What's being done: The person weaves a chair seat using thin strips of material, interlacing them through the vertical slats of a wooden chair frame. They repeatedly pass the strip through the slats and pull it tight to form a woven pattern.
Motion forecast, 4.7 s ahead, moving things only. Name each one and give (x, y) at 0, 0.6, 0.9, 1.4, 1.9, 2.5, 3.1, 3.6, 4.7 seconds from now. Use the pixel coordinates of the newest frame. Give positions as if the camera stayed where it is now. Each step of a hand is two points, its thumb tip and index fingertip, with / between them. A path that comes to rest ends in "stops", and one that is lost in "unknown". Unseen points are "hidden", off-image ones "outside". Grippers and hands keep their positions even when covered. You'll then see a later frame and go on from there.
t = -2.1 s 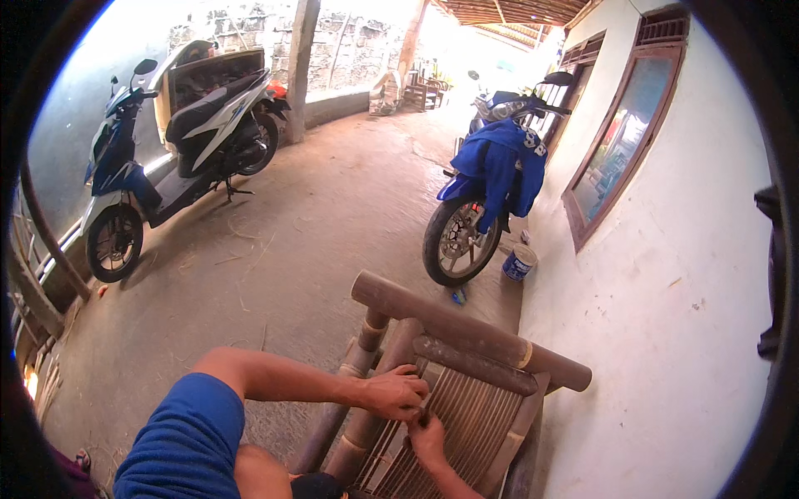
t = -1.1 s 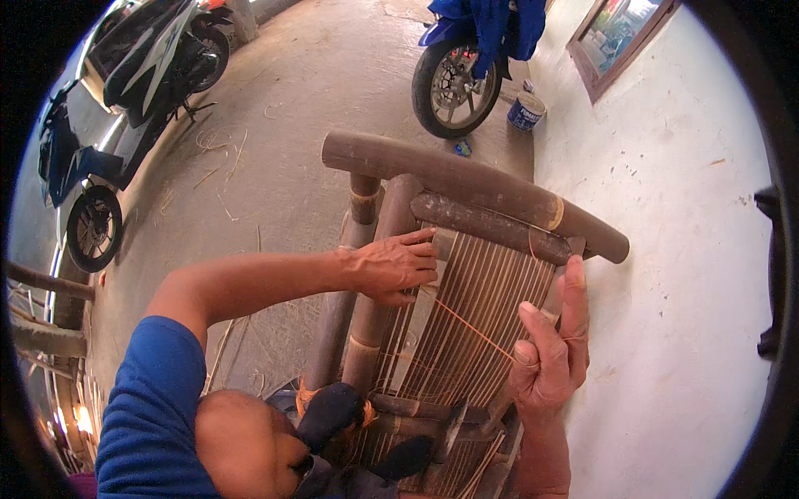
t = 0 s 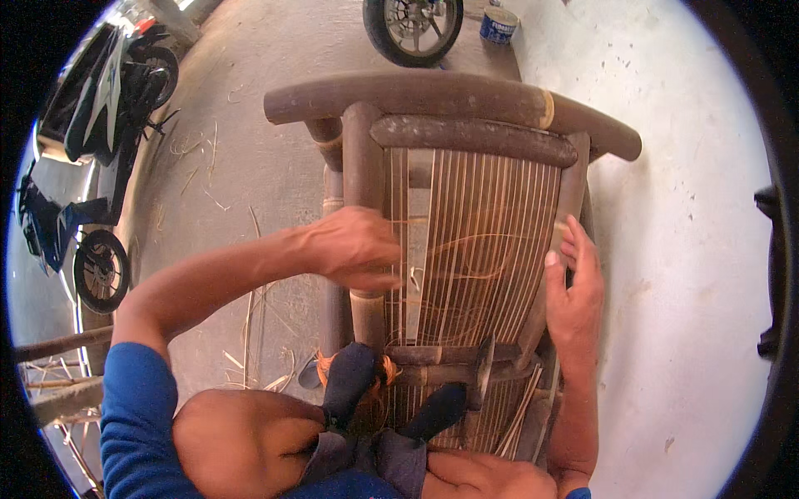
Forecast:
thin orange binding strip: (433, 303) (430, 303) (427, 307) (424, 305) (424, 304) (413, 307) (419, 323) (415, 315) (411, 357)
left hand: (390, 285)/(374, 261) (377, 313)/(388, 286) (394, 310)/(403, 280) (411, 305)/(397, 295) (425, 305)/(390, 285) (406, 305)/(385, 292) (408, 297)/(397, 291) (406, 319)/(405, 310) (394, 298)/(403, 285)
right hand: (556, 253)/(563, 231) (392, 344)/(405, 326) (381, 347)/(394, 336) (381, 329)/(389, 334) (404, 289)/(389, 295) (393, 302)/(379, 306) (416, 345)/(421, 349) (402, 317)/(393, 325) (382, 393)/(389, 406)

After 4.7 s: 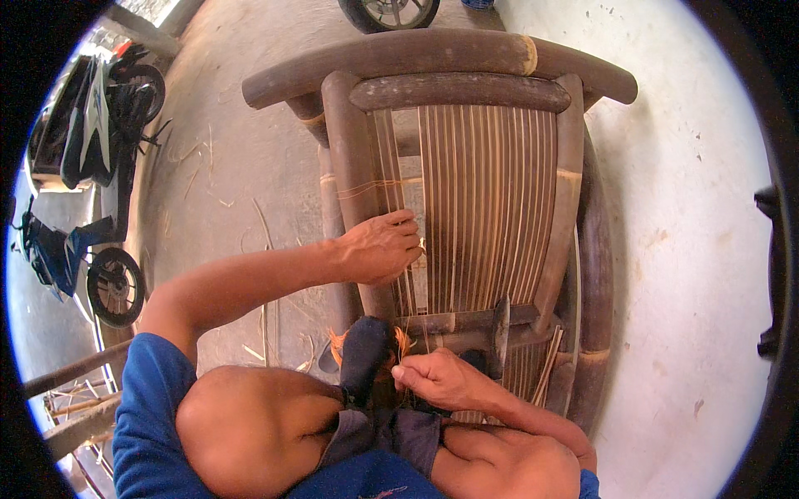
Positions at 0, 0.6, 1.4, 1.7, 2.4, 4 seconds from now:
thin orange binding strip: (421, 324) (409, 329) (443, 329) (456, 329) (465, 304) (511, 292)
left hand: (400, 266)/(408, 252) (400, 266)/(402, 255) (428, 282)/(426, 258) (431, 292)/(428, 282) (433, 304)/(424, 297) (410, 269)/(404, 253)
right hand: (391, 365)/(402, 379) (386, 379)/(390, 402) (464, 340)/(461, 356) (466, 379)/(475, 386) (513, 311)/(507, 341) (605, 306)/(584, 332)

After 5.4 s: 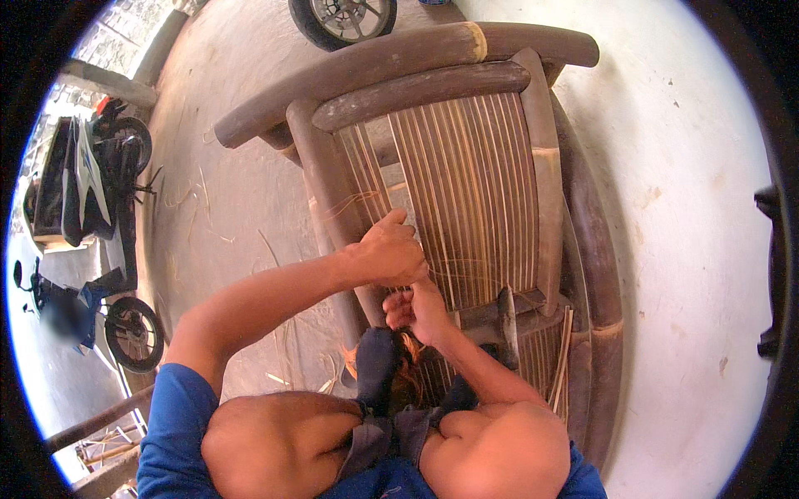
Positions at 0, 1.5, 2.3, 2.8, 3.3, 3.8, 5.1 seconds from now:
thin orange binding strip: (366, 195) (366, 195) (366, 195) (366, 195) (366, 195) (374, 193) (457, 168)
thin orange binding strip: (449, 269) (419, 263) (432, 277) (444, 318) (464, 291) (449, 248) (449, 248)
left hand: (412, 272)/(394, 267) (404, 287)/(408, 278) (396, 270)/(395, 267) (425, 313)/(423, 303) (427, 303)/(430, 287) (363, 207)/(356, 201) (397, 192)/(381, 185)
right hand: (404, 274)/(389, 284) (433, 268)/(437, 260) (428, 346)/(437, 356) (443, 353)/(465, 366) (509, 285)/(511, 320) (523, 234)/(534, 216) (521, 151)/(526, 156)

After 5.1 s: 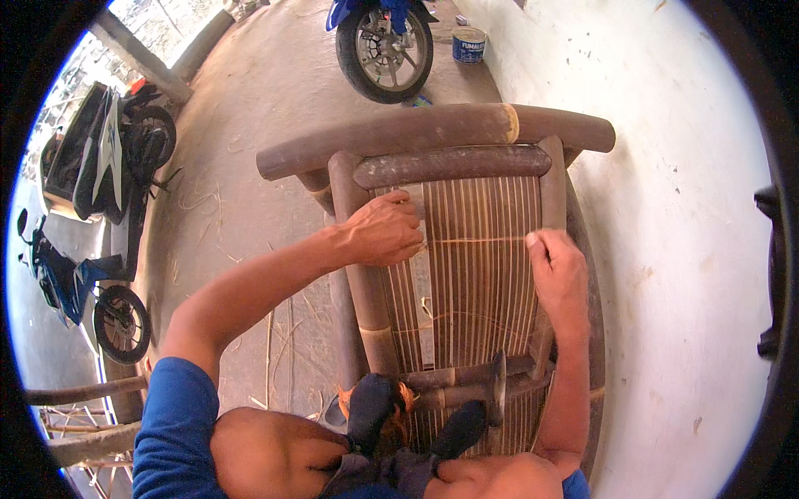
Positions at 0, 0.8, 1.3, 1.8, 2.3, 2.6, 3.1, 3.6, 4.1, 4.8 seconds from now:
thin orange binding strip: (474, 240) (449, 247) (438, 254) (428, 256) (417, 254) (413, 261) (417, 270) (414, 267) (408, 257) (425, 331)
left hand: (415, 253)/(402, 243) (430, 254)/(393, 245) (410, 251)/(397, 241) (420, 255)/(414, 254) (401, 266)/(407, 255) (386, 264)/(404, 248) (392, 281)/(401, 276) (390, 277)/(416, 264) (388, 290)/(388, 281) (408, 273)/(415, 246)
right hand: (534, 234)/(537, 237) (412, 244)/(402, 247) (418, 290)/(429, 288) (420, 266)/(412, 275) (399, 268)/(405, 269) (410, 277)/(399, 273) (425, 282)/(414, 283) (413, 274)/(404, 274) (409, 271)/(416, 267) (491, 426)/(481, 427)

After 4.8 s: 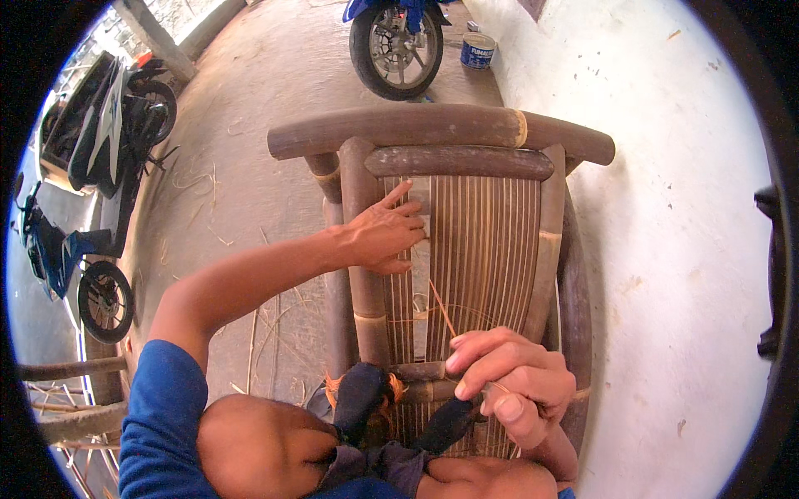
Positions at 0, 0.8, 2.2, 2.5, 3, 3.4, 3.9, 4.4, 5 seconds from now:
thin orange binding strip: (442, 308) (467, 314) (445, 289) (499, 299) (513, 290) (508, 250) (457, 232) (442, 239) (422, 267)
left hand: (406, 264)/(414, 238) (431, 282)/(415, 270) (410, 231)/(409, 224) (409, 233)/(405, 225) (406, 246)/(412, 233) (412, 235)/(405, 227) (425, 227)/(410, 227) (434, 242)/(402, 235) (415, 242)/(408, 230)
right hand: (504, 403)/(488, 409) (519, 378)/(525, 394) (429, 354)/(418, 356) (576, 363)/(554, 383) (613, 332)/(595, 353) (611, 273)/(598, 276) (415, 255)/(409, 245) (422, 230)/(412, 231) (421, 305)/(429, 309)

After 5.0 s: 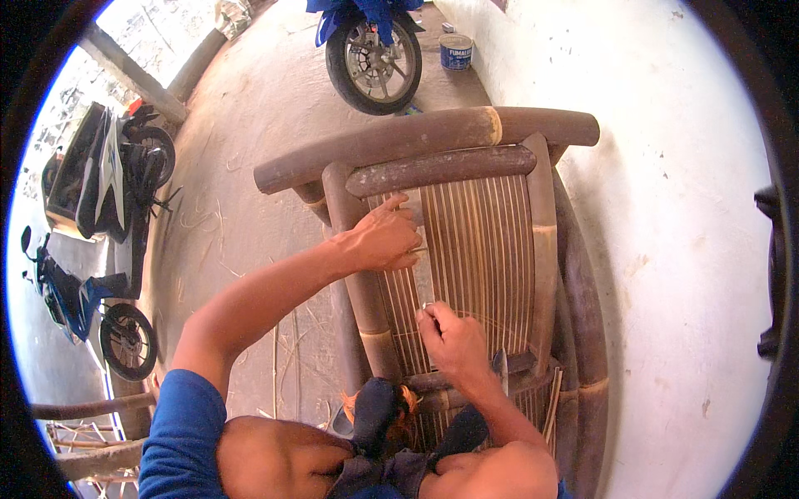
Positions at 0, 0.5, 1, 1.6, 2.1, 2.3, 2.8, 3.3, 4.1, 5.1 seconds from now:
thin orange binding strip: (423, 278) (420, 258) (413, 263) (403, 310) (438, 302) (446, 305) (458, 237) (397, 258) stops
thin orange binding strip: (467, 313) (467, 313) (467, 313) (467, 313) (467, 313) (467, 313) (467, 313) (473, 292) (452, 314) (447, 320)
left hand: (411, 254)/(403, 244) (416, 262)/(410, 258) (393, 286)/(392, 276) (404, 266)/(420, 242) (419, 279)/(419, 255) (429, 298)/(417, 288) (443, 240)/(425, 242) (445, 314)/(431, 300) (425, 327)/(421, 304) (435, 338)/(423, 329)
right hand: (421, 316)/(431, 319) (408, 265)/(404, 272) (416, 265)/(421, 265) (390, 370)/(402, 369) (455, 324)/(462, 353) (451, 322)/(467, 347) (500, 212)/(502, 249) (521, 280)/(509, 308) (407, 359)/(421, 341) (420, 323)/(410, 326)

